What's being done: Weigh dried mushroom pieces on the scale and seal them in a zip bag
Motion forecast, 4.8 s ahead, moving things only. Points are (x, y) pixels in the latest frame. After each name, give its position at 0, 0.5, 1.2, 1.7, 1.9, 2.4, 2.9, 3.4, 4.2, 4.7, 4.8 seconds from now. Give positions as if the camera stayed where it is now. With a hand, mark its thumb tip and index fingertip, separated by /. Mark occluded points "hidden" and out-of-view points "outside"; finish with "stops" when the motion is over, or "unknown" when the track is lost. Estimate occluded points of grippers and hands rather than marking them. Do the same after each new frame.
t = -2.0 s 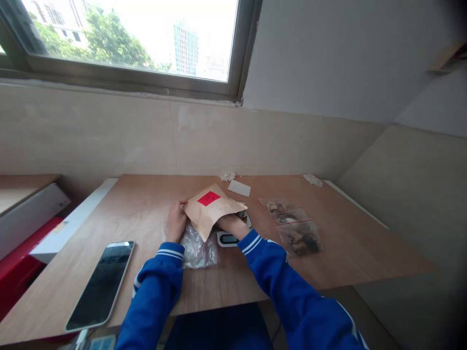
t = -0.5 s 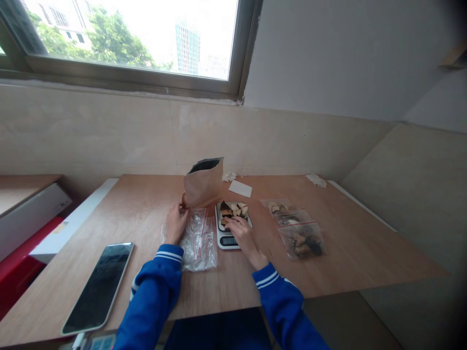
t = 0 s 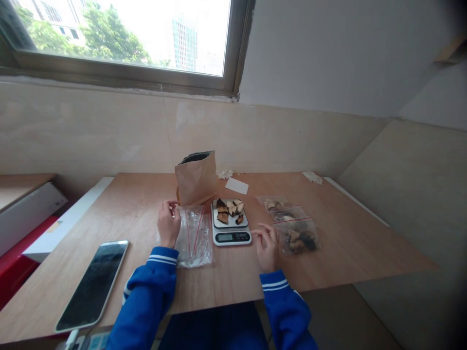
clear zip bag: hidden hidden (180, 233) (178, 232) (177, 225) (190, 238) (186, 226) (197, 217) stops
small curved dried mushroom piece: (239, 220) (239, 220) (241, 218) (261, 209) (261, 209) (261, 209) (261, 209) hidden hidden hidden hidden
left hand: (175, 210)/(178, 205) (200, 231)/(195, 234) (187, 229)/(185, 229) (184, 231)/(182, 235) (186, 232)/(183, 235) (197, 248)/(197, 257) (169, 226)/(170, 238) (192, 207)/(191, 216) (191, 212)/(190, 222) stops
right hand: (261, 234)/(253, 234) (265, 236)/(257, 235) (241, 229)/(234, 220) (262, 231)/(256, 228) (241, 241)/(234, 239) (207, 244)/(205, 251) (250, 221)/(243, 220) (255, 213)/(250, 206) (237, 214)/(232, 212) (221, 202)/(223, 202) (220, 198)/(221, 200)

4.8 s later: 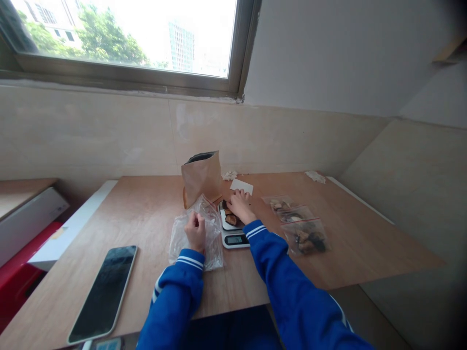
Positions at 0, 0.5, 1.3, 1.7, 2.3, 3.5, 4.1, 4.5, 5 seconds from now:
small dark dried mushroom piece: hidden (264, 215) (262, 216) (260, 214) (248, 220) (248, 220) (248, 220) (246, 221) (222, 207)
brown dried mushroom slice: hidden (246, 222) (246, 222) (246, 222) (246, 222) (246, 222) (242, 222) (244, 223) (220, 207)
right hand: (226, 200)/(227, 202) (267, 213)/(266, 215) (267, 217)/(264, 215) (263, 215)/(264, 216) (261, 214)/(259, 213) (264, 214)/(260, 215) (237, 222)/(246, 215) (241, 222)/(243, 217) (216, 209)/(220, 203)

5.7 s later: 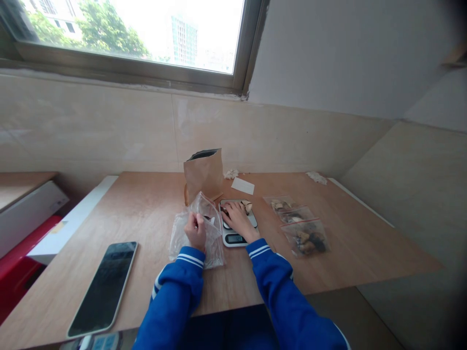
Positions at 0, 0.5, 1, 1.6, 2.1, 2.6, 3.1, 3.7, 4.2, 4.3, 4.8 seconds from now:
clear zip bag: (204, 215) (204, 215) (204, 215) (205, 216) (205, 215) (205, 214) (205, 216) (206, 212) (205, 210) (204, 210) (230, 224)
bunch of brown dried mushroom slices: (227, 210) (229, 210) (228, 191) (210, 208) hidden hidden hidden hidden hidden hidden hidden
bunch of pale dried mushroom slices: (247, 206) (247, 206) (247, 206) (247, 206) (246, 204) (226, 201) (207, 212) hidden hidden hidden hidden
left hand: (198, 215)/(200, 225) (198, 214)/(199, 225) (199, 214)/(200, 225) (200, 214)/(201, 224) (197, 213)/(200, 224) (197, 213)/(199, 224) (196, 213)/(199, 224) (193, 215)/(197, 222) (198, 217)/(202, 221) (202, 220)/(207, 223) (213, 209)/(216, 210)
right hand: (222, 212)/(220, 209) (226, 207)/(226, 213) (230, 186)/(227, 196) (216, 186)/(211, 196) (241, 205)/(244, 197) (220, 203)/(222, 196) (206, 204)/(208, 207) (213, 206)/(206, 206) (212, 217)/(212, 203) (217, 212)/(210, 207) (248, 206)/(240, 215)

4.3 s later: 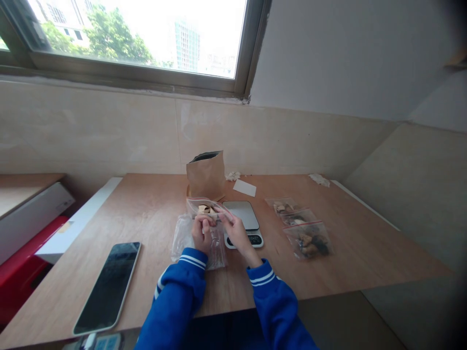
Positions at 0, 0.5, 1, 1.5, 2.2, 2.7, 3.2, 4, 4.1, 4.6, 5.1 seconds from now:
clear zip bag: (207, 211) (232, 225) (231, 221) (231, 222) (233, 224) stops
left hand: (204, 221)/(209, 225) (215, 211)/(218, 211) (213, 210)/(213, 211) (213, 210)/(210, 212) (215, 211)/(212, 214) (216, 212)/(214, 213) (218, 212)/(216, 213) (220, 214)/(220, 213) (220, 214)/(219, 214) (222, 215)/(220, 215) (224, 217)/(222, 217)
right hand: (220, 213)/(213, 208) (250, 208)/(242, 216) (251, 207)/(244, 211) (253, 209)/(247, 213) (252, 211)/(248, 213) (249, 211)/(247, 212) (250, 210)/(247, 213) (246, 212)/(245, 214) (246, 213)/(245, 214) (243, 214)/(242, 215) (242, 216)/(242, 217)

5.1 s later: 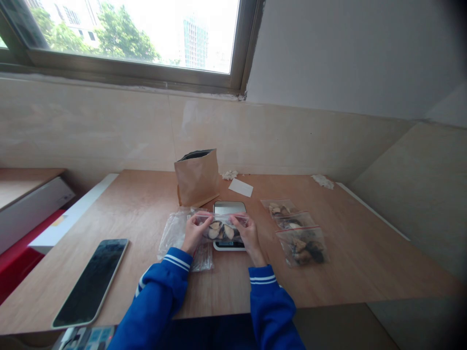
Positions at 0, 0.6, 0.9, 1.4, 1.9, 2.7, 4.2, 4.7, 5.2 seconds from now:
brown paper pouch with red label: (197, 178) (197, 178) (197, 178) (197, 178) (197, 178) (197, 178) (214, 207) (213, 206) (210, 203)
clear zip bag: (222, 228) (221, 229) (222, 227) (224, 226) (224, 226) (270, 207) (260, 215) stops
left hand: (213, 217)/(211, 217) (217, 218)/(216, 218) (217, 216)/(217, 217) (223, 217)/(223, 218) (221, 215)/(220, 218) (187, 200)/(165, 196) (186, 208)/(189, 200) (185, 210)/(188, 197) (189, 207)/(189, 197)
right hand: (231, 217)/(231, 218) (227, 218)/(226, 219) (227, 218)/(226, 218) (227, 217)/(227, 219) (234, 211)/(226, 217) (290, 186)/(281, 201) unknown

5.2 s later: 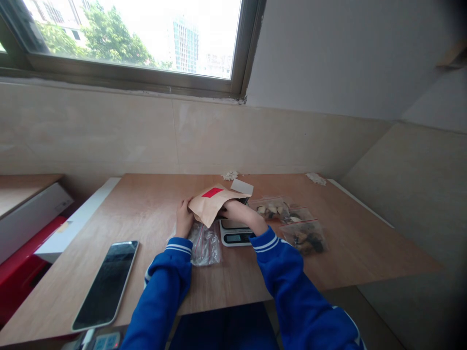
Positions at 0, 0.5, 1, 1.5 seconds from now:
right hand: (214, 210)/(205, 204) (221, 212)/(215, 214) (235, 194)/(230, 195) (238, 204)/(236, 202)

